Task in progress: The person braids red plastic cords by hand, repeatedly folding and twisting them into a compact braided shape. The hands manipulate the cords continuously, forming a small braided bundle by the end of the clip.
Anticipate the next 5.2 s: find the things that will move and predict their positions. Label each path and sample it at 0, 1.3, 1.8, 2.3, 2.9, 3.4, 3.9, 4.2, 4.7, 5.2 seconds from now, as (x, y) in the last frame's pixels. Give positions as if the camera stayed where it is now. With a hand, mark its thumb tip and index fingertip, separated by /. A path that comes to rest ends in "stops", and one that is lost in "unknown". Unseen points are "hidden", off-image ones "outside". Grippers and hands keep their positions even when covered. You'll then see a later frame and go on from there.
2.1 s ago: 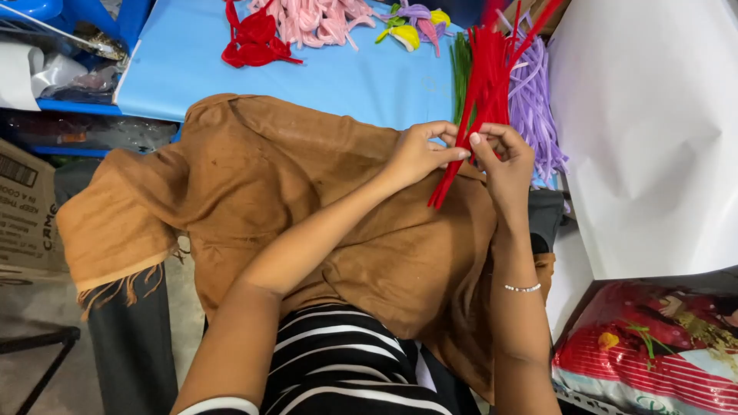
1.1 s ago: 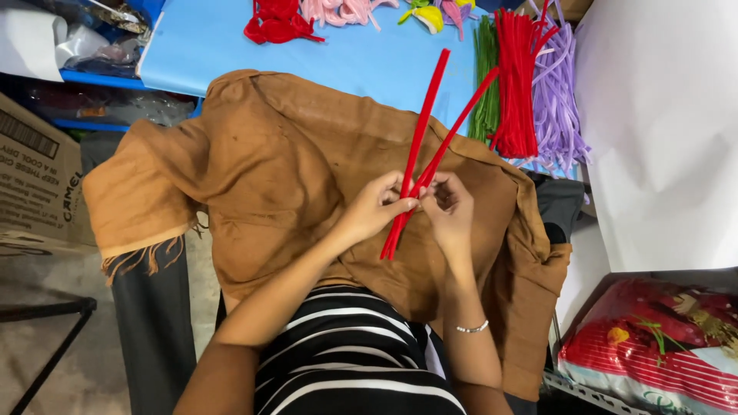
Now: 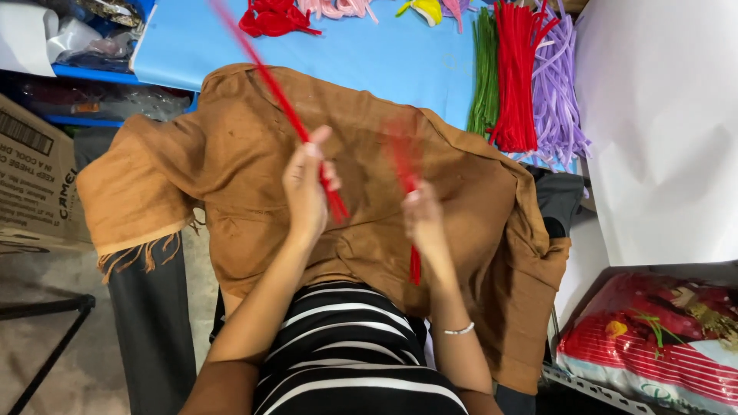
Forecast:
red pipe cleaner: (295, 122) (366, 226) (366, 226) (361, 221) (379, 221) (378, 235) (396, 205) (397, 201) (401, 202) (397, 190)
bent red pipe cleaner: (411, 196) (484, 199) (514, 82) hidden hidden hidden hidden hidden hidden hidden
red pipe cleaner: (408, 190) (366, 157) (509, 82) hidden hidden hidden hidden hidden hidden hidden
left hand: (314, 149)/(325, 131) (384, 194)/(385, 181) (387, 218)/(385, 197) (351, 209)/(350, 201) (389, 201)/(392, 180) (376, 155)/(389, 137) (393, 177)/(422, 160) (390, 173)/(422, 158) (403, 182)/(431, 166) (393, 164)/(411, 181)
right hand: (425, 179)/(408, 200) (456, 202)/(449, 202) (509, 139)/(501, 125) (394, 182)/(384, 188) (397, 217)/(394, 211) (381, 270)/(371, 250) (393, 238)/(388, 261) (395, 235)/(395, 259) (396, 235)/(399, 260) (413, 227)/(400, 228)

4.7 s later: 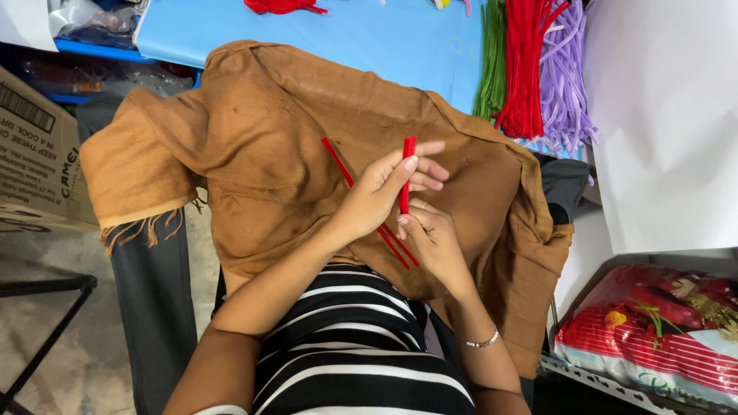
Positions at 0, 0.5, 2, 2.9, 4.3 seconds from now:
red pipe cleaner: (407, 176) (402, 167) (410, 185) (405, 195) (413, 223)
left hand: (409, 156)/(438, 142) (399, 138)/(417, 156) (404, 143)/(424, 141) (412, 176)/(430, 165) (409, 224)/(413, 215)
right hand: (400, 212)/(402, 239) (417, 209)/(404, 209) (412, 211)/(434, 192) (405, 220)/(398, 214) (422, 227)/(426, 234)

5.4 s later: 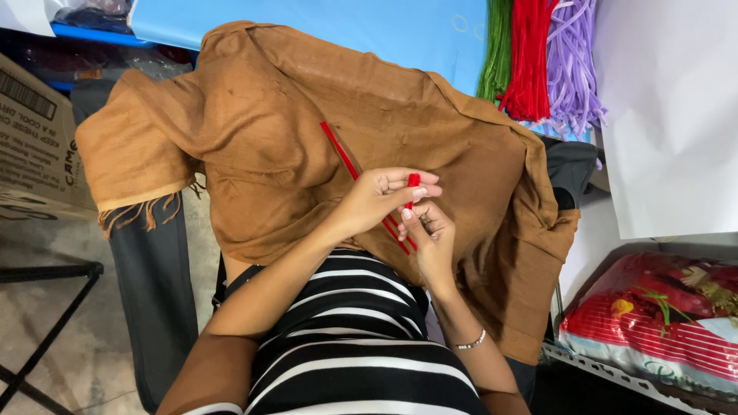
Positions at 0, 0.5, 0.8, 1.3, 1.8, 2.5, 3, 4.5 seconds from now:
red pipe cleaner: (412, 190) (405, 191) (416, 175) (344, 166) (361, 175) (408, 159) (413, 169) (374, 133)
red pipe cleaner: (355, 175) (355, 175) (355, 175) (360, 191) (364, 188) (404, 214) (408, 215) (382, 175)
left hand: (426, 192)/(438, 176) (416, 177)/(430, 171) (416, 189)/(415, 159) (346, 179)/(354, 188) (368, 176)/(373, 177) (418, 182)/(426, 176) (414, 191)/(428, 194) (376, 154)/(392, 159)
right hand: (407, 210)/(404, 217) (400, 212)/(395, 217) (405, 204)/(400, 208) (386, 235)/(390, 219) (375, 244)/(378, 244) (409, 216)/(404, 213) (413, 208)/(412, 212) (403, 210)/(416, 203)

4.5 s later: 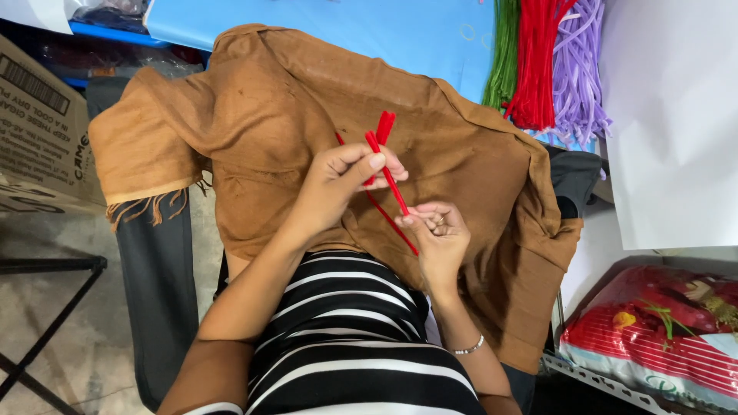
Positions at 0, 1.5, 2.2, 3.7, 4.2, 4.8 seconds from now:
red pipe cleaner: (382, 136) (398, 165) (411, 179) (395, 159) (405, 172) (405, 172)
red pipe cleaner: (389, 176) (397, 215) (420, 207) (422, 191) (413, 204) (405, 208)
left hand: (383, 156)/(398, 162) (406, 182)/(408, 177) (413, 199)/(425, 201) (412, 189)/(419, 166) (428, 208)/(431, 181) (417, 204)/(423, 186)
right hand: (407, 214)/(420, 207) (401, 231)/(391, 225) (415, 211)/(414, 207) (422, 207)/(422, 207) (409, 220)/(411, 224) (405, 227)/(405, 228)

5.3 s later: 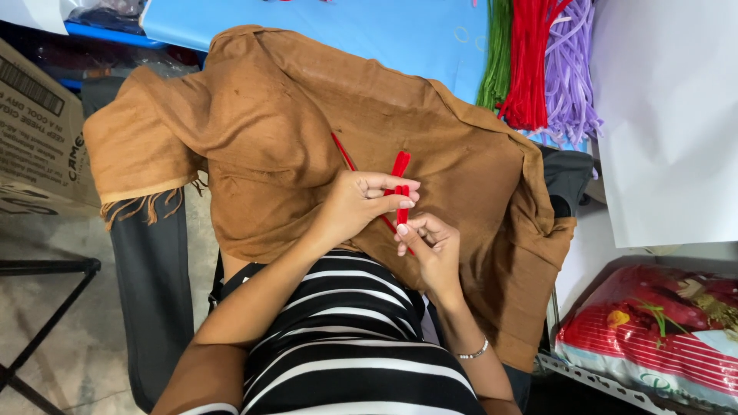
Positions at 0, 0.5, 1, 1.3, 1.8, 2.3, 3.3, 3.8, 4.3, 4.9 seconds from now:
red pipe cleaner: (399, 168) (410, 178) (408, 180) (411, 181) (344, 152) (372, 193) (416, 171) (417, 172) (378, 127) (404, 131)
red pipe cleaner: (402, 205) (427, 179) (419, 183) (422, 183) (351, 152) (378, 193) (427, 171) (428, 172) (387, 125) (414, 131)
red pipe cleaner: (354, 169) (354, 169) (354, 169) (354, 169) (370, 198) (379, 195) (421, 213) (417, 216) (386, 172) (407, 176)
left hand: (415, 202)/(421, 182) (412, 194)/(432, 191) (415, 196)/(437, 183) (420, 202)/(436, 188) (362, 170)/(366, 152) (376, 188)/(381, 189) (426, 185)/(431, 199) (421, 196)/(423, 212) (386, 133)/(402, 145) (407, 144)/(421, 155)
right hand: (401, 227)/(400, 229) (424, 202)/(421, 202) (422, 200)/(417, 204) (419, 204)/(415, 207) (402, 235)/(392, 236) (383, 243)/(371, 251) (425, 206)/(432, 202) (418, 204)/(425, 199) (403, 218)/(390, 216) (408, 216)/(413, 205)

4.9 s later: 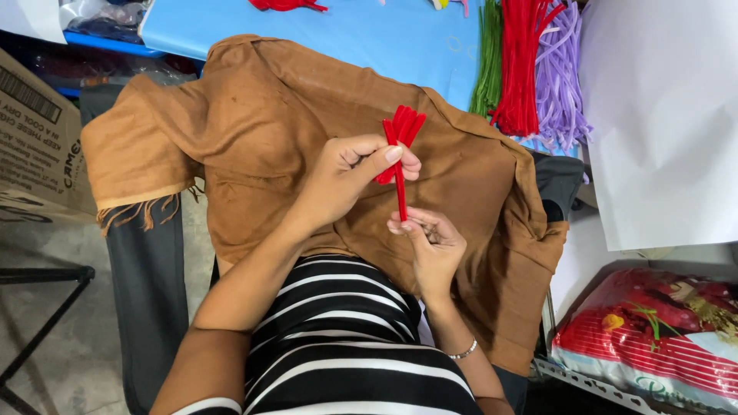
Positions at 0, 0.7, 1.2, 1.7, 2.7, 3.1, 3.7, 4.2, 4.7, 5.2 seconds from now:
red pipe cleaner: (398, 136) (404, 150) (389, 140) (388, 135) (406, 162) (400, 155) (395, 146) (407, 160) (426, 175) (447, 215)
red pipe cleaner: (408, 136) (415, 150) (400, 138) (398, 134) (415, 164) (410, 155) (403, 146) (416, 161) (434, 177) (451, 216)
red pipe cleaner: (399, 175) (399, 193) (394, 180) (393, 177) (422, 194) (416, 214) (427, 215) (490, 226) (492, 235) (474, 233)
left hand: (401, 149)/(415, 159) (413, 165)/(411, 189) (396, 152)/(406, 168) (397, 147)/(403, 165) (417, 190)/(423, 176) (417, 179)/(414, 170) (414, 170)/(407, 165) (415, 180)/(427, 172) (423, 197)/(436, 193) (435, 232)/(449, 238)
right hand: (403, 220)/(408, 209) (395, 245)/(403, 232) (406, 221)/(418, 206) (403, 217)/(408, 192) (415, 206)/(417, 203) (437, 203)/(435, 200) (435, 209)/(440, 205) (470, 208)/(484, 202) (471, 219)/(491, 208) (456, 212)/(460, 195)

